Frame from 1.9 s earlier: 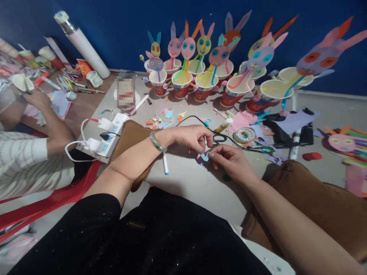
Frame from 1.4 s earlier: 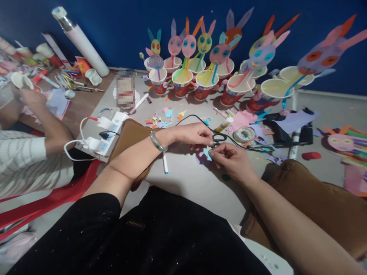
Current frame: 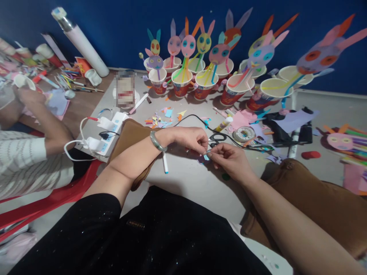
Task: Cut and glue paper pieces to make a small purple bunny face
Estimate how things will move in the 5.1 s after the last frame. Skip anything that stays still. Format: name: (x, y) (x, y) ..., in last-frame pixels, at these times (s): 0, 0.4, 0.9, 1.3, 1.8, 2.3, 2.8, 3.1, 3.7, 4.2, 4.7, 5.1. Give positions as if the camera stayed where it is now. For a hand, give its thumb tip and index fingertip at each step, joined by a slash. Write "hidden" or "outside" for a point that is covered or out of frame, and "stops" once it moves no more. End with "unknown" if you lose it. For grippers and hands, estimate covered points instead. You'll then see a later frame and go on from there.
small light blue paper piece: (206, 156) (205, 156) (205, 155) (206, 150) (207, 150) (207, 150) (207, 150) (207, 150) (205, 146) (202, 139) (203, 144) (200, 150)
left hand: (205, 155)/(202, 155) (204, 156)/(201, 156) (205, 153)/(200, 154) (204, 147)/(202, 150) (207, 147)/(203, 149) (209, 147)/(205, 148) (210, 147)/(206, 147) (211, 147)/(204, 148) (205, 142)/(202, 144) (198, 136)/(198, 138) (200, 140)/(199, 143) (200, 145)/(198, 148)
right hand: (205, 152)/(211, 155) (204, 154)/(210, 155) (206, 152)/(210, 153) (205, 150)/(207, 158) (205, 150)/(209, 160) (205, 149)/(209, 158) (205, 149)/(209, 158) (205, 149)/(209, 158) (215, 141)/(216, 151) (204, 159)/(203, 157) (196, 171)/(195, 163) (196, 171)/(192, 165)

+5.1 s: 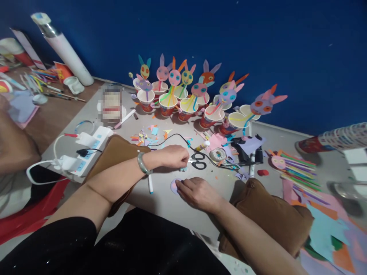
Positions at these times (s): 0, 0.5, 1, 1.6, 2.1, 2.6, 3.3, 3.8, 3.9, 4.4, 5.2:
yellow glue pen: (202, 147) (202, 147) (202, 147) (185, 141) (194, 141) (196, 171) (185, 176) (185, 173) (185, 171) (191, 173) (185, 175)
right hand: (179, 189)/(176, 183) (195, 174)/(197, 175) (202, 148)/(206, 144) (191, 146)/(192, 137) (199, 142)/(200, 138) (204, 167)/(206, 164) (188, 176)/(187, 171) (186, 172)/(187, 167) (187, 171)/(187, 167) (193, 170)/(195, 166) (187, 175)/(188, 173)

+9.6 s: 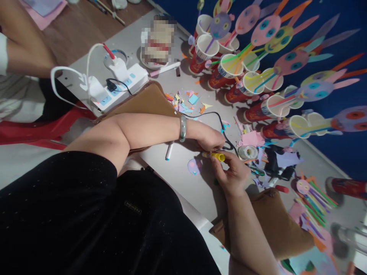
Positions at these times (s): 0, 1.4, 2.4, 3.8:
yellow glue pen: (216, 156) (215, 167) (215, 167) (219, 157)

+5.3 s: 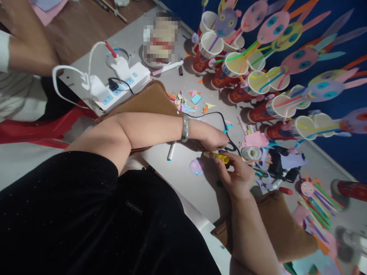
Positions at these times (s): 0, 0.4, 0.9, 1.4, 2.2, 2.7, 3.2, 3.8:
small light blue paper piece: hidden (208, 154) (209, 153) (215, 153) (215, 156) (219, 152) (222, 151) (225, 148)
yellow glue pen: (219, 157) (240, 159) (261, 153) (253, 132) (248, 136) stops
left hand: (209, 149)/(211, 155) (211, 148)/(210, 154) (213, 150)/(211, 154) (214, 148)/(216, 150) (215, 150)/(216, 154) (219, 149)/(223, 152) (223, 149)/(229, 150) (229, 147)/(233, 146)
right hand: (216, 158)/(218, 155) (254, 157)/(249, 157) (247, 153)/(251, 149) (244, 132)/(249, 138) (222, 155)/(223, 159) (228, 152)/(229, 156) (232, 153)/(232, 155) (235, 150)/(235, 153)

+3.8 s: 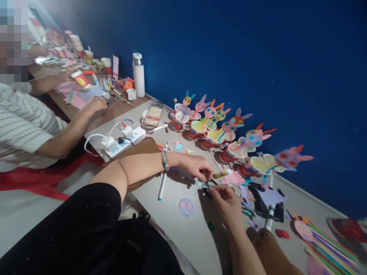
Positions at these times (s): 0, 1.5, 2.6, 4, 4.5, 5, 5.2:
small light blue paper piece: (202, 184) (201, 188) (201, 189) (203, 190) (206, 189) stops
left hand: (203, 182)/(205, 181) (204, 190)/(209, 182) (205, 190)/(209, 183) (209, 199)/(212, 189) (221, 188)/(210, 185) (208, 188)/(207, 188) (206, 188)/(206, 190)
right hand: (208, 185)/(213, 189) (210, 188)/(211, 186) (209, 190)/(209, 189) (205, 193)/(206, 194) (207, 189)/(210, 193) stops

